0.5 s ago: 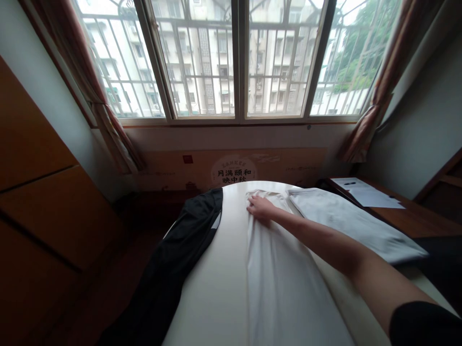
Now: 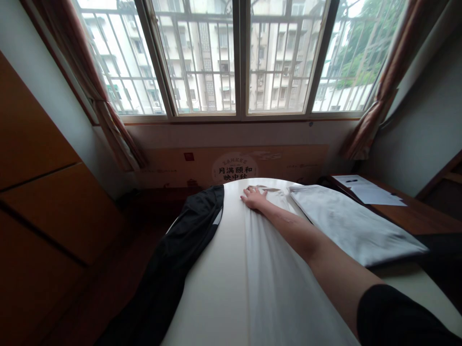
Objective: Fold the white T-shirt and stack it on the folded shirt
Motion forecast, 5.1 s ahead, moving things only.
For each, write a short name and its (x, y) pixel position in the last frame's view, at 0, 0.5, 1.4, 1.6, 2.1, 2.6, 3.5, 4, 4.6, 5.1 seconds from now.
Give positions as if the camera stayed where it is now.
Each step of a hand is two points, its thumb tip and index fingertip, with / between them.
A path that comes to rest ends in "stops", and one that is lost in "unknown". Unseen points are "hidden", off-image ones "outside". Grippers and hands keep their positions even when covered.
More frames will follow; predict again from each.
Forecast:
white T-shirt: (280, 274) (279, 268) (279, 268) (279, 268) (280, 270) (286, 281) (290, 285) (304, 322) (316, 337) outside
right hand: (241, 195)/(244, 189) (287, 221)/(273, 209) outside outside outside outside outside unknown

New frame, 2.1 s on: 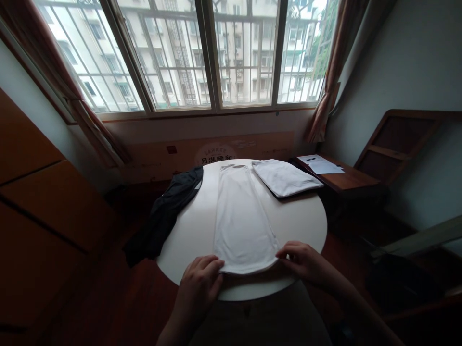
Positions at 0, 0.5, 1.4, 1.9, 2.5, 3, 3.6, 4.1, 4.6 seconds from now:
white T-shirt: (241, 215) (242, 218) (241, 215) (242, 223) (242, 220) (246, 243) (245, 245) (240, 219) (239, 214)
left hand: (218, 275)/(225, 266) (219, 274)/(226, 266) (213, 273)/(223, 274) (201, 294)/(216, 273) (204, 283)/(216, 278) (211, 340)/(215, 328) (205, 245)/(210, 238) (220, 179)/(219, 178) (227, 193)/(230, 186)
right hand: (282, 261)/(275, 259) (290, 257)/(283, 255) (290, 262)/(278, 261) (297, 275)/(284, 269) (298, 273)/(287, 268) (318, 315)/(310, 312) (294, 240)/(289, 238) (251, 177)/(250, 179) (247, 193)/(241, 183)

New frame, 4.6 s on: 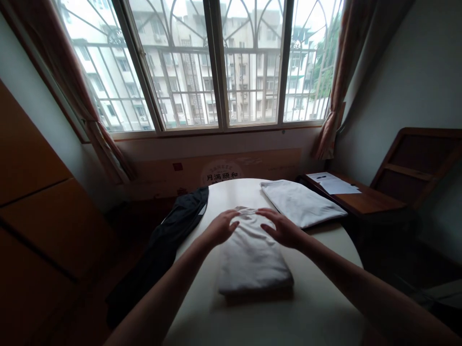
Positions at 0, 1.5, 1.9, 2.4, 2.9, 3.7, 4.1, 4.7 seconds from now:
white T-shirt: (253, 252) (249, 243) (249, 243) (249, 243) (249, 243) (251, 241) (254, 239) (265, 239)
left hand: (238, 222)/(241, 213) (271, 281)/(277, 261) (247, 229)/(247, 220) (245, 223)/(242, 213) (242, 270)/(241, 246) (221, 287)/(236, 280) (228, 270)/(232, 273) (241, 262)/(245, 255)
right hand: (262, 226)/(254, 212) (243, 215)/(242, 207) (252, 218)/(251, 208) (250, 220)/(253, 209) (269, 280)/(259, 252) (288, 272)/(280, 273) (301, 260)/(294, 263) (305, 254)/(297, 247)

